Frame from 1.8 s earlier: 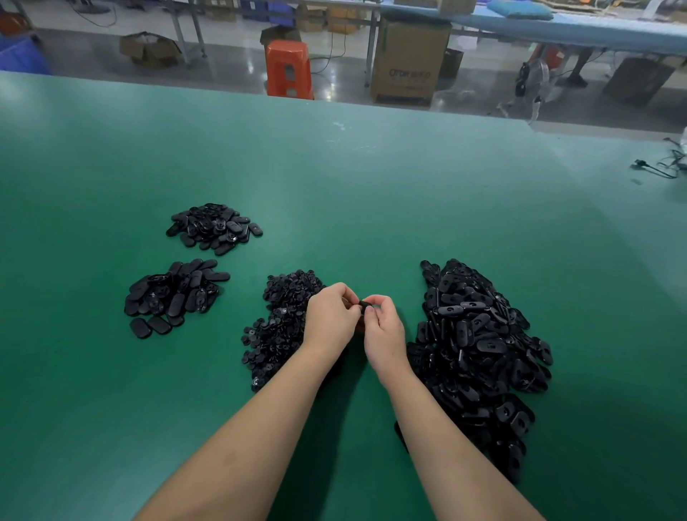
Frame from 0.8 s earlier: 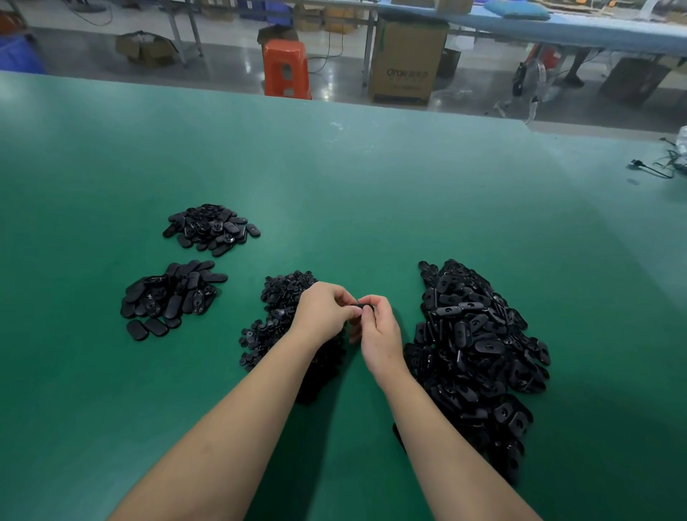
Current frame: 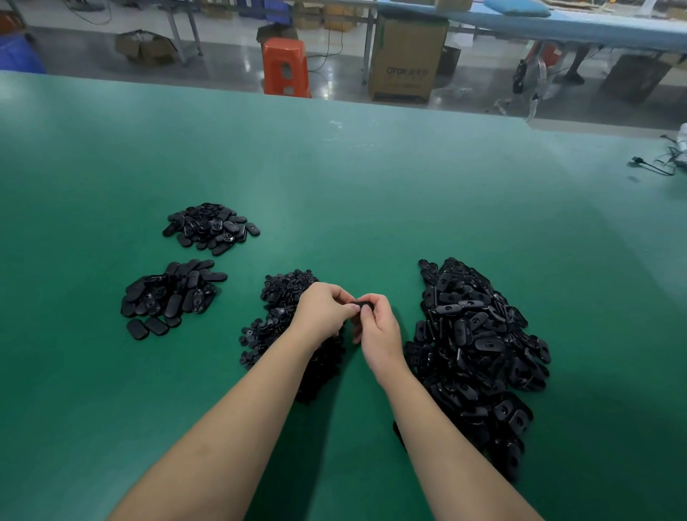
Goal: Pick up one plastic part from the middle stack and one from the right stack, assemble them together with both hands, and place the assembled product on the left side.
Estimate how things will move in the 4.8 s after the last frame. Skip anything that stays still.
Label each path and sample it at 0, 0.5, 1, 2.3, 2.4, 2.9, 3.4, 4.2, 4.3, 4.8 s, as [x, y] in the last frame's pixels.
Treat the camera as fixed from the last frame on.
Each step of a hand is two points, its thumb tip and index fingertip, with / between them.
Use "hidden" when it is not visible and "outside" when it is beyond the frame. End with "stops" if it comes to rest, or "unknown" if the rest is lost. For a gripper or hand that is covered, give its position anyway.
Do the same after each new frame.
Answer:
left hand: [355, 307]/[355, 308] [352, 307]/[355, 309] [354, 306]/[356, 308] [351, 310]/[354, 311] [351, 309]/[355, 311] [348, 307]/[355, 310] [354, 303]/[355, 303] [186, 290]/[188, 278] [214, 289]/[216, 277] [244, 301]/[248, 299]
right hand: [365, 307]/[356, 304] [363, 308]/[357, 305] [367, 309]/[359, 302] [362, 309]/[355, 305] [362, 309]/[356, 305] [360, 309]/[355, 306] [365, 303]/[355, 304] [355, 303]/[349, 303] [355, 304]/[349, 304] [373, 288]/[367, 288]

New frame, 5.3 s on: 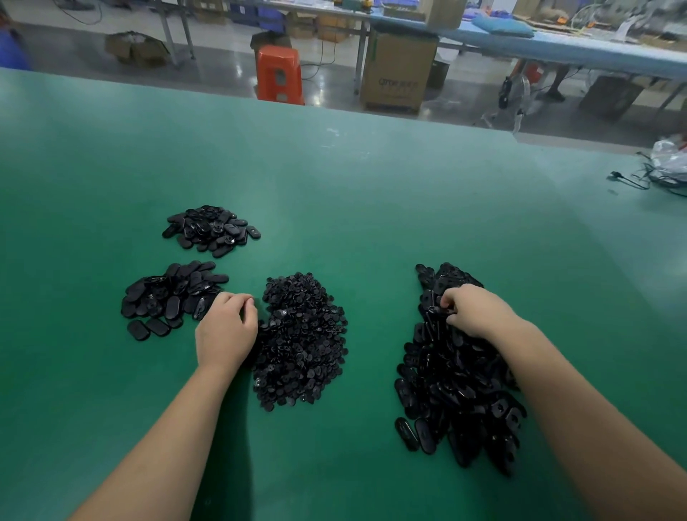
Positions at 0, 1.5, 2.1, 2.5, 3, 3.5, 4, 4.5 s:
small black plastic button: hidden hidden hidden [266, 294] [340, 296] [352, 296] [353, 303] hidden
left hand: [245, 302]/[248, 301] [259, 307]/[262, 304] [246, 303]/[250, 301] [264, 300]/[271, 290] [333, 297]/[338, 298] [347, 298]/[350, 298] [346, 303]/[352, 301] [344, 305]/[348, 304]
right hand: [450, 317]/[444, 305] [368, 305]/[365, 304] [359, 305]/[358, 305] [363, 307]/[355, 303] [368, 304]/[367, 306] [361, 306]/[355, 310] [353, 312]/[358, 304] [366, 311]/[365, 305]

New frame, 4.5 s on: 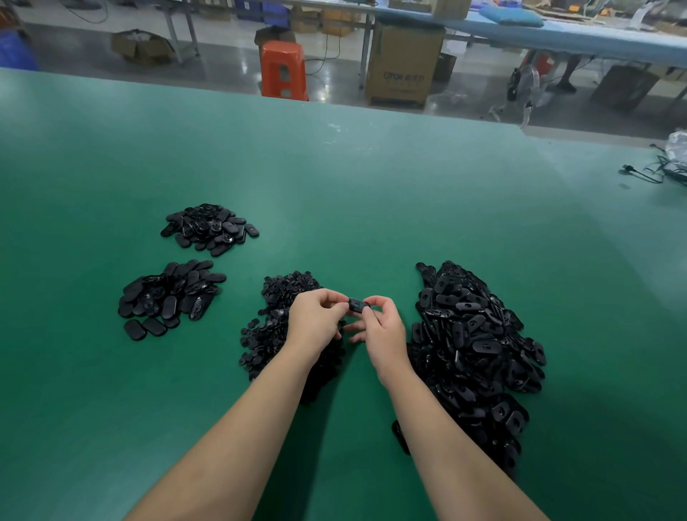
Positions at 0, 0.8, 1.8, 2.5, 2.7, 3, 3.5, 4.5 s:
left hand: [342, 305]/[346, 304] [349, 306]/[355, 307] [355, 312]/[357, 309] [353, 314]/[354, 313] [353, 311]/[354, 314] [352, 312]/[351, 319] [356, 314]/[351, 320] [351, 312]/[348, 318]

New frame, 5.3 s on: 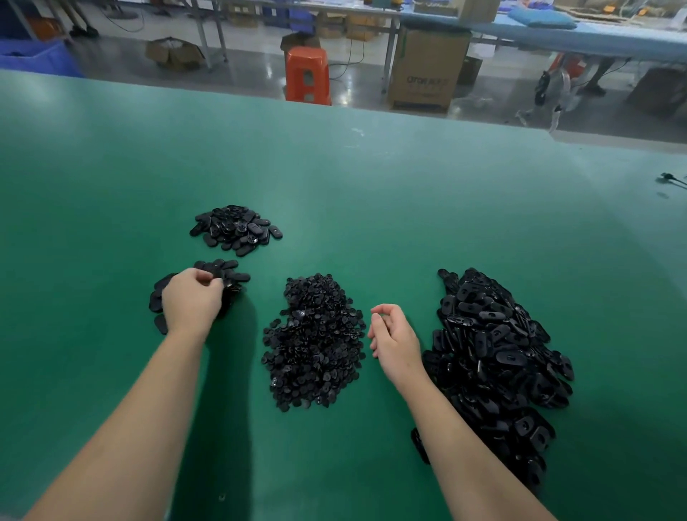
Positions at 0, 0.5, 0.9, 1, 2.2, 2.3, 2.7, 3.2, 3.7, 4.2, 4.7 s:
black oval plastic shell: hidden hidden hidden hidden [399, 296] [395, 289] [381, 301] [381, 305] [379, 312] [387, 312] [381, 315]
left hand: [214, 280]/[211, 279] [256, 304]/[262, 302] [258, 306]/[263, 307] [258, 305]/[262, 307] [257, 304]/[263, 309] [260, 304]/[264, 309] [283, 313]/[275, 315] [279, 311]/[275, 317] [274, 310]/[276, 314] [272, 320]/[278, 318] [277, 315]/[277, 319]
right hand: [375, 315]/[369, 316] [373, 316]/[366, 318] [371, 318]/[366, 322] [385, 325]/[382, 324] [403, 298]/[401, 297] [397, 293]/[398, 286] [385, 302]/[379, 299] [384, 308]/[381, 305] [378, 314]/[385, 313] [388, 310]/[382, 304] [388, 320]/[380, 297]

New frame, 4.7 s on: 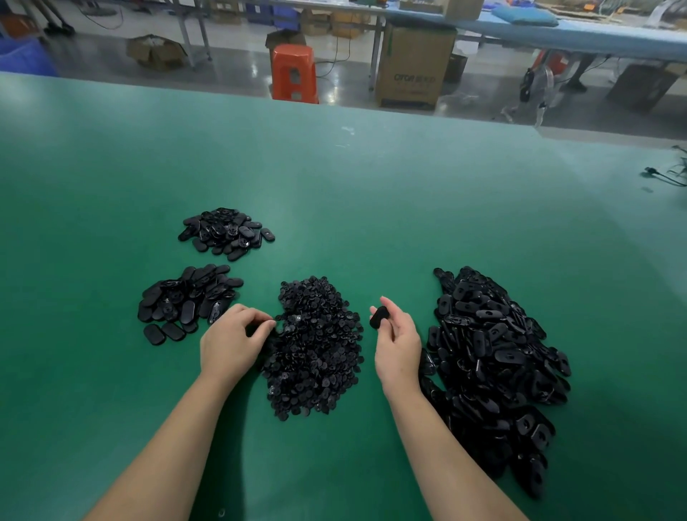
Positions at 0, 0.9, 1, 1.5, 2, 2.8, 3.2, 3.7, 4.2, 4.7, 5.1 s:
small black plastic button: [277, 319] [283, 302] [303, 296] [343, 293] [351, 300] hidden hidden hidden hidden hidden hidden
left hand: [272, 320]/[273, 324] [280, 305]/[281, 308] [301, 301]/[302, 298] [337, 298]/[339, 294] [348, 300]/[349, 302] [363, 307]/[366, 311] [366, 311]/[360, 306] [366, 311]/[368, 311] [367, 315]/[365, 315] stops
right hand: [386, 322]/[378, 299] [380, 317]/[375, 306] [380, 317]/[375, 306] [377, 317]/[373, 308] [376, 316]/[371, 306] [376, 316]/[367, 305] [379, 320]/[368, 309] [376, 319]/[371, 309] [375, 320]/[370, 311] [372, 317]/[368, 315] [379, 317]/[372, 310]

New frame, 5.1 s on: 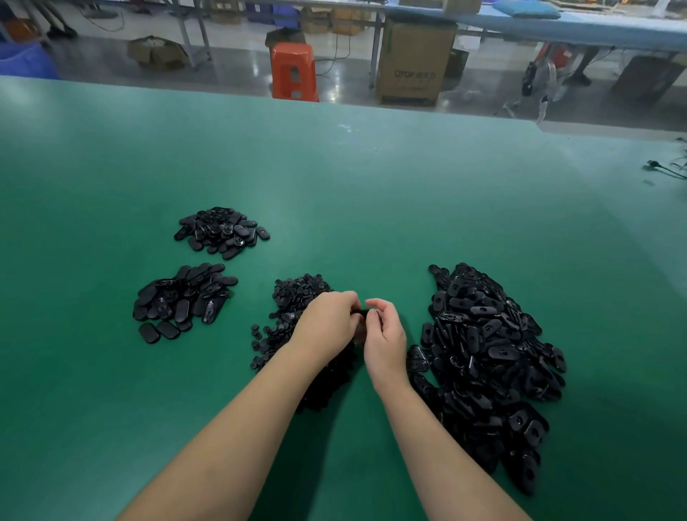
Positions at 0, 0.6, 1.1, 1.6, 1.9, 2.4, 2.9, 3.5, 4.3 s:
black oval plastic shell: hidden hidden hidden [413, 365] [412, 362] [380, 295] [371, 309] stops
small black plastic button: hidden hidden hidden hidden hidden hidden hidden [265, 328] [335, 300]
left hand: [354, 311]/[355, 309] [183, 297]/[181, 288] [243, 317]/[249, 312] [243, 317]/[250, 315] [243, 319]/[251, 318] [241, 314]/[249, 313] [245, 317]/[255, 316] [257, 324]/[264, 325] [331, 306]/[333, 298]
right hand: [372, 313]/[364, 307] [365, 311]/[360, 311] [361, 314]/[353, 316] [399, 348]/[399, 337] [408, 366]/[412, 353] [391, 298]/[376, 292] [375, 316]/[383, 298] [367, 319]/[375, 296] [370, 319]/[377, 295]

